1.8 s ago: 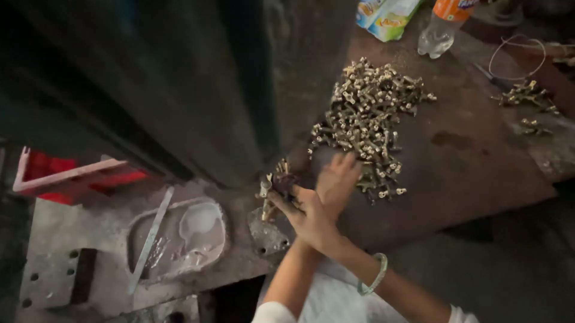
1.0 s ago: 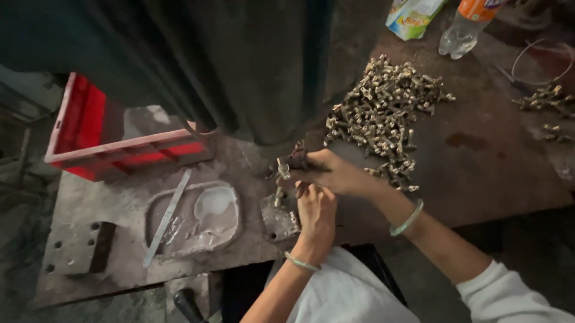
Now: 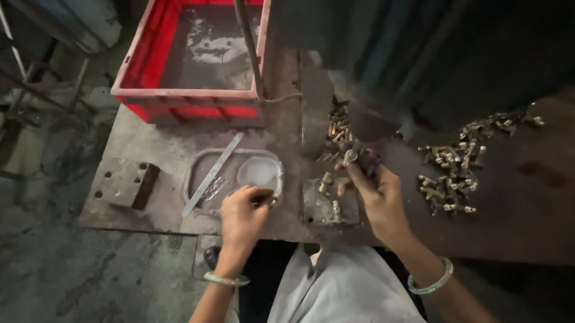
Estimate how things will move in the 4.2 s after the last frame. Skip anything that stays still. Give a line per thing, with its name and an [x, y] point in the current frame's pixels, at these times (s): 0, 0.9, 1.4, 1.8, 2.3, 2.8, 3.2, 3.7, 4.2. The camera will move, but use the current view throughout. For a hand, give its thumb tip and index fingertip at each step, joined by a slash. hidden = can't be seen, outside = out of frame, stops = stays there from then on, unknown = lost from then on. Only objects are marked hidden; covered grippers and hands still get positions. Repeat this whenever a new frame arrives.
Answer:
dark rag: [368, 160] [369, 159] [369, 161] [368, 162] [369, 163] [364, 197] [370, 219] [357, 176] [373, 178]
brass valve: [349, 157] [353, 152] [354, 154] [351, 156] [350, 155] [346, 192] hidden hidden hidden
brass valve: [266, 199] [328, 234] hidden hidden hidden hidden hidden [342, 172] [347, 163]
yellowish brass valve: [325, 183] [325, 183] [325, 183] [325, 185] [318, 211] [323, 197] [327, 186] stops
left hand: [266, 200]/[269, 190] [336, 229]/[332, 219] [325, 197]/[318, 183] [327, 199]/[322, 184] [317, 219]/[310, 201] [326, 203]/[336, 181] [304, 238]/[310, 227] [347, 188]/[341, 167] [373, 233]/[373, 226]
right hand: [351, 166]/[343, 162] [355, 163]/[347, 160] [353, 165]/[345, 165] [354, 168]/[346, 165] [352, 166]/[345, 165] [350, 202]/[347, 188] [378, 235]/[370, 221] [347, 186]/[340, 174] [353, 176]/[350, 173]

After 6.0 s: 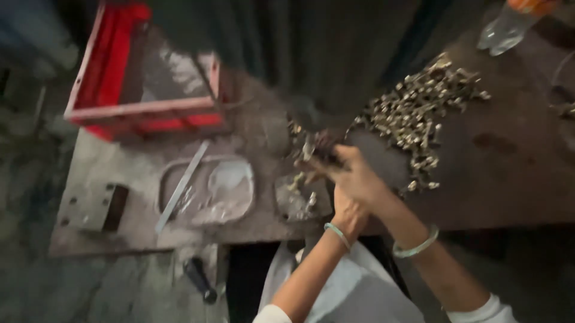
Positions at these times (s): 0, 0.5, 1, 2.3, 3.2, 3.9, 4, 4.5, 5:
dark rag: [329, 152] [317, 160] [317, 158] [319, 160] [319, 164] [318, 225] [329, 227] [319, 180] [320, 186]
brass valve: [308, 148] [300, 158] [301, 156] [301, 156] [301, 160] hidden hidden hidden hidden
brass valve: hidden [222, 215] [225, 212] [292, 187] hidden hidden hidden [299, 177] [299, 171]
yellowish brass valve: [296, 183] [296, 183] [296, 183] hidden [279, 194] [298, 187] stops
left hand: [356, 163]/[350, 147] [227, 221]/[230, 209] [226, 214]/[226, 208] [297, 196]/[285, 181] [277, 206]/[263, 185] [290, 230]/[290, 218] [269, 235]/[272, 227] [301, 191]/[291, 173] [334, 229]/[335, 214]
right hand: [310, 164]/[306, 159] [304, 167]/[297, 164] [302, 167]/[294, 166] [303, 167]/[296, 165] [306, 170]/[299, 167] [318, 241]/[316, 230] [326, 244]/[330, 234] [313, 195]/[306, 181] [305, 177]/[302, 175]

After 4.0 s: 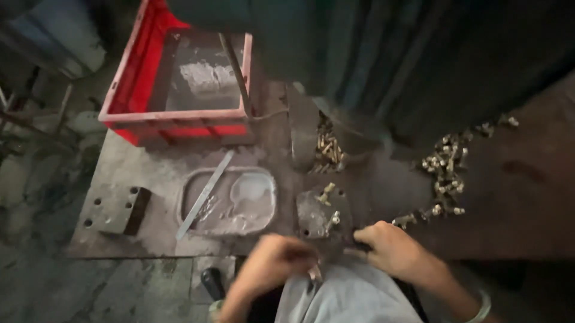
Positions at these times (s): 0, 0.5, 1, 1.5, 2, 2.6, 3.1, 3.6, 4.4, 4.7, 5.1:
dark rag: [360, 239] [356, 190] [359, 197] [369, 174] [375, 166] [361, 177] [360, 173] [363, 171] [360, 174] [363, 170] [362, 176]
brass valve: hidden [338, 185] [339, 179] [344, 177] [348, 176] [344, 169] [340, 170] [346, 167] [343, 166] [346, 163] [345, 169]
brass valve: hidden hidden hidden hidden hidden hidden [327, 272] [268, 218] [314, 238] [307, 231] hidden
left hand: [302, 240]/[304, 232] [342, 200]/[335, 181] [366, 241]/[368, 227] [385, 254]/[386, 252] [344, 236]/[352, 216] [469, 260]/[486, 247] [337, 269]/[340, 253] [267, 218]/[268, 212] [321, 240]/[318, 232] [319, 223]/[313, 215] [335, 199]/[335, 187]
right hand: [357, 256]/[361, 247] [348, 204]/[342, 190] [345, 187]/[341, 184] [352, 184]/[345, 183] [356, 181]/[347, 177] [345, 182]/[337, 179] [343, 181]/[337, 179] [347, 177]/[338, 172] [345, 177]/[336, 173] [346, 174]/[339, 173] [348, 180]/[342, 175]

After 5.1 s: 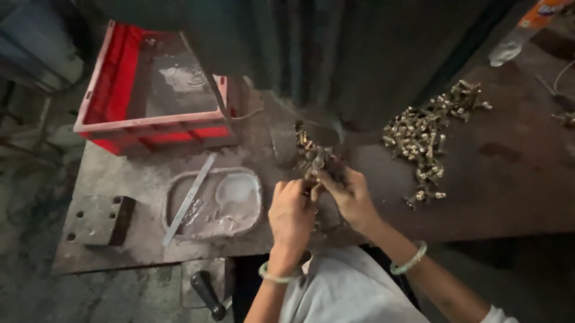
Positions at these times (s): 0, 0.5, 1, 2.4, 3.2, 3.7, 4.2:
dark rag: [335, 168] [334, 164] [336, 169] [327, 183] [321, 212] [338, 171] [339, 170]
brass valve: [318, 162] [317, 158] [319, 164] [308, 177] hidden hidden hidden
brass valve: hidden hidden hidden hidden hidden [320, 164] [315, 177]
yellowish brass valve: [303, 199] [294, 211] [291, 200] hidden [303, 199] stops
left hand: [313, 193]/[311, 181] [297, 221]/[289, 204] [292, 208]/[281, 187] [297, 198]/[303, 175] [261, 208]/[259, 191] [317, 177]/[301, 156] [410, 226]/[406, 213]
right hand: [322, 173]/[315, 169] [319, 172]/[312, 170] [323, 173]/[314, 171] [323, 197]/[317, 186] [339, 231]/[330, 226] [327, 181]/[321, 172] [322, 174]/[313, 178]

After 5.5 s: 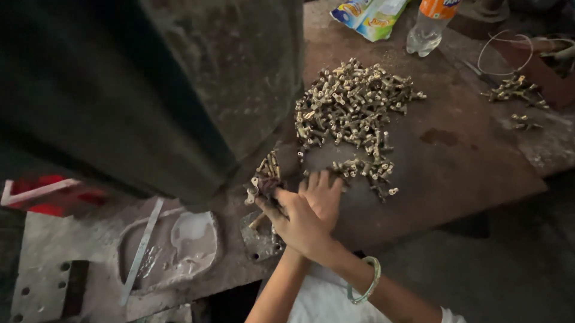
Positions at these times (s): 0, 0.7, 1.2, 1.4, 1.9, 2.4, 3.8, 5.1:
brass valve: hidden hidden hidden hidden hidden [179, 267] [237, 277] hidden
yellowish brass valve: [253, 228] [253, 228] [253, 228] [253, 228] [253, 228] [253, 228] [253, 228] [220, 234]
left hand: [333, 188]/[339, 171] [345, 167]/[338, 157] [358, 156]/[360, 155] [358, 157]/[359, 155] [333, 242]/[327, 230] [177, 269]/[179, 257] [247, 268]/[238, 265] [207, 238]/[186, 212]
right hand: [257, 201]/[259, 186] [254, 204]/[263, 198] [255, 205]/[256, 199] [256, 209]/[257, 199] [257, 207]/[252, 204] [252, 205]/[246, 204] [248, 206]/[243, 207] [274, 202]/[272, 202]

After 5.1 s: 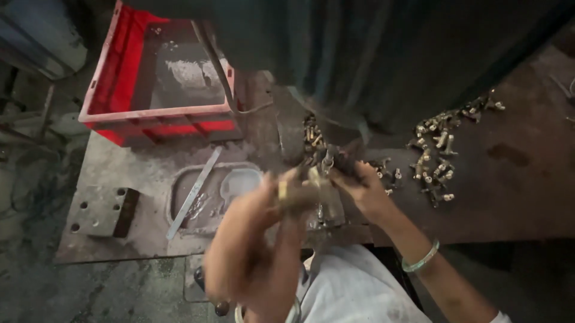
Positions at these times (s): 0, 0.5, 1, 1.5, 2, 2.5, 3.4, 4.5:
dark rag: [346, 164] [339, 221] [402, 224] [479, 213] [445, 186] [467, 142] [449, 118] [416, 114]
brass valve: [328, 161] [320, 208] hidden hidden hidden hidden hidden hidden
brass valve: hidden hidden [267, 233] [321, 269] [333, 275] [331, 288] hidden hidden
yellowish brass valve: [296, 192] [303, 195] [308, 198] stops
left hand: [306, 189]/[291, 160] [319, 220]/[317, 208] [281, 226]/[280, 208] [334, 267]/[331, 252] [345, 276]/[343, 265] [342, 289]/[342, 276] [360, 304]/[359, 288] [359, 300]/[358, 284]
right hand: [338, 179]/[335, 178] [338, 229]/[335, 217] [384, 233]/[398, 232] [439, 211]/[478, 201] [428, 181]/[430, 180] [455, 140]/[464, 145] [423, 128]/[431, 124] [409, 126]/[420, 115]

